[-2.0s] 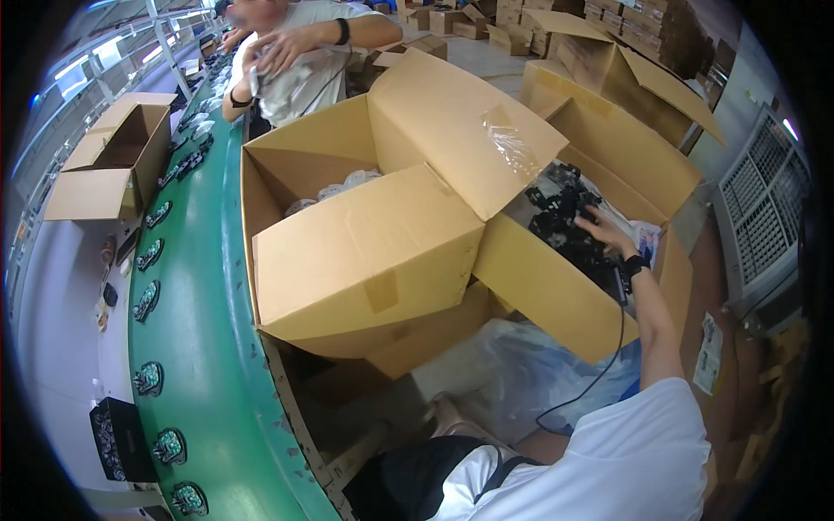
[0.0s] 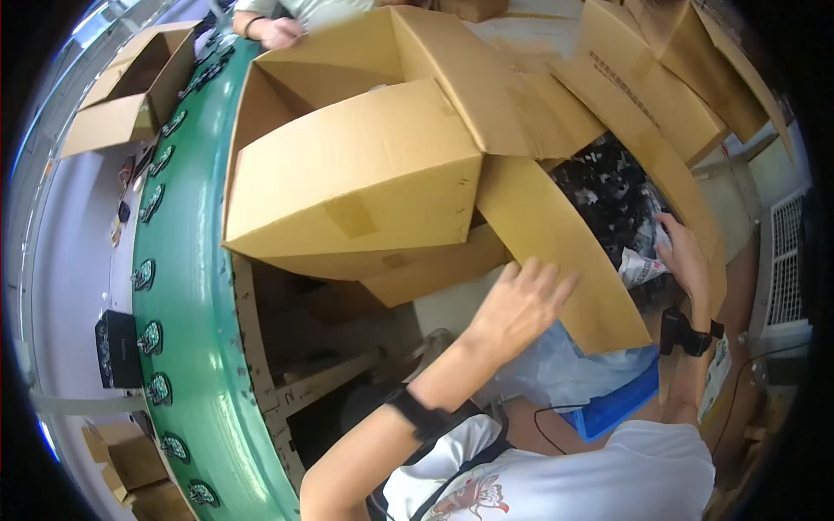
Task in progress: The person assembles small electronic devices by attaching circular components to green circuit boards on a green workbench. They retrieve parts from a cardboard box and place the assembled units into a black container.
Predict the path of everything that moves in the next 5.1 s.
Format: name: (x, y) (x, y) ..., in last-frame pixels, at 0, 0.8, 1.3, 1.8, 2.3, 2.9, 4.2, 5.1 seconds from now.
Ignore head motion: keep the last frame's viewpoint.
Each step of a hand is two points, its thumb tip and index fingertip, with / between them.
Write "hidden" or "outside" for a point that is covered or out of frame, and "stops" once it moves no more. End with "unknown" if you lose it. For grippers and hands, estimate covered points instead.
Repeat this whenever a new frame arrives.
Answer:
left hand: (530, 315)/(562, 275) (627, 290)/(623, 280) (634, 288)/(643, 277) (648, 322)/(680, 286) (639, 344)/(659, 314) (639, 349)/(652, 325) (636, 335)/(661, 303) (642, 339)/(655, 297)
right hand: (657, 248)/(658, 221) (628, 247)/(626, 237) (664, 229)/(666, 205) (645, 149)/(644, 142) (646, 164)/(646, 151) (611, 129)/(619, 117) (674, 189)/(667, 198) (635, 145)/(640, 150)

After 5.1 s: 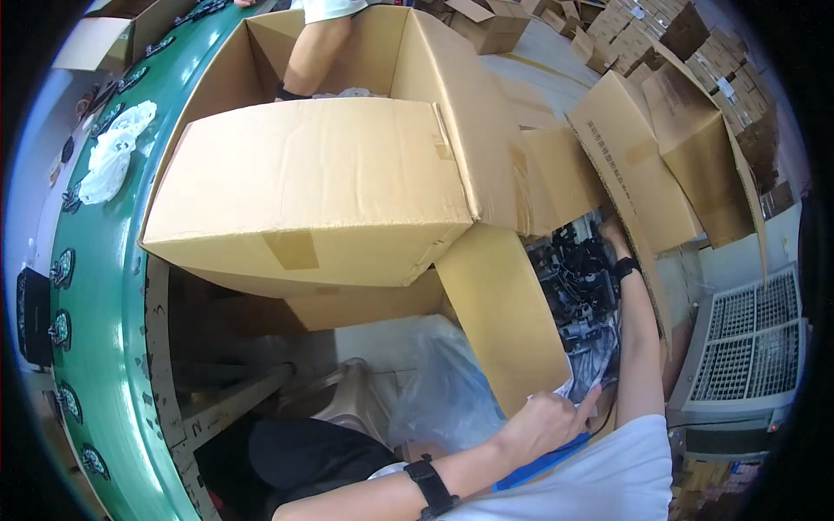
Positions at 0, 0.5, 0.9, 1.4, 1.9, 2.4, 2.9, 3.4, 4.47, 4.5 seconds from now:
newspaper sheet holding black plastic parts: (580, 297) (577, 295) (575, 306) (583, 313) (605, 298) (628, 279) (627, 268) (508, 243) (59, 175) (67, 154)
left hand: (572, 421)/(593, 384) (573, 424)/(589, 386) (571, 428)/(589, 389) (564, 412)/(589, 383) (591, 415)/(610, 393) (601, 371)/(632, 348) (580, 391)/(620, 368) outside unknown
right hand: (595, 219)/(599, 224) (592, 211)/(585, 211) (562, 232)/(563, 214) (521, 242)/(521, 223) (598, 227)/(601, 218) (633, 204)/(630, 197) (641, 181)/(637, 174) (536, 29)/(533, 20) (112, 51)/(119, 47) (118, 43)/(125, 39)

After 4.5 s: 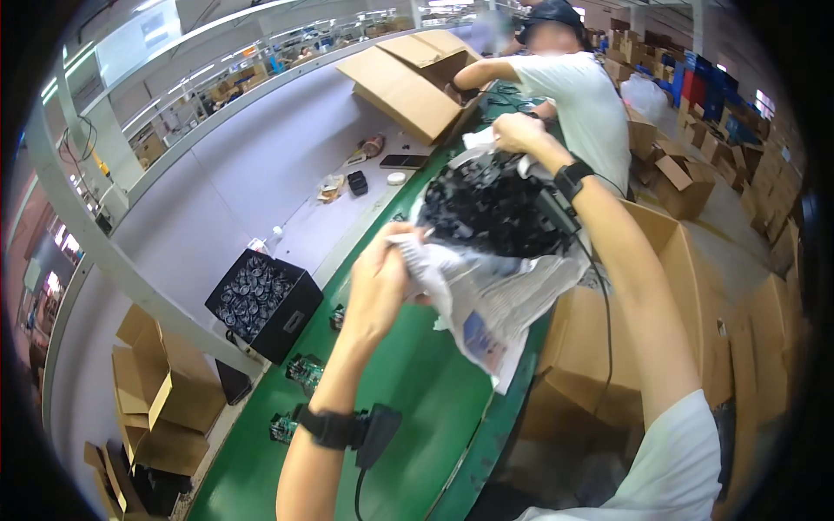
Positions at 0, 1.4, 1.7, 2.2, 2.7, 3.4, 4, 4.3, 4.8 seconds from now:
newspaper sheet holding black plastic parts: (493, 234) (519, 252) (519, 252) (519, 252) (519, 252) hidden hidden hidden hidden
left hand: (402, 244)/(427, 237) outside outside outside outside outside/(430, 518) outside outside outside
right hand: (501, 144)/(500, 141) outside outside (531, 505)/(531, 500) (509, 508)/(514, 507) (510, 480)/(509, 480) (489, 455)/(492, 450) (484, 453)/(489, 447) (474, 460)/(481, 452)

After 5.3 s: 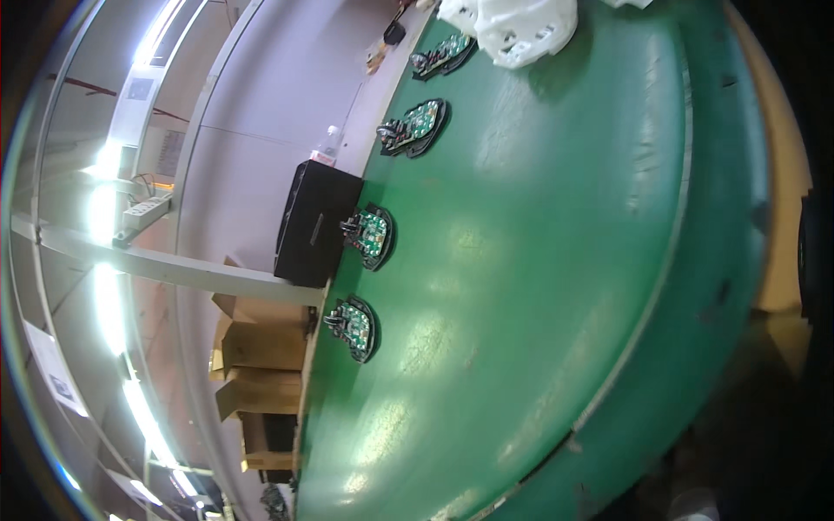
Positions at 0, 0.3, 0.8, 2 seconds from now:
white plastic shell piece: hidden (655, 414) (462, 462) (376, 480)
right hand: (657, 394)/(670, 378) (648, 426)/(665, 400) (487, 506)/outside outside

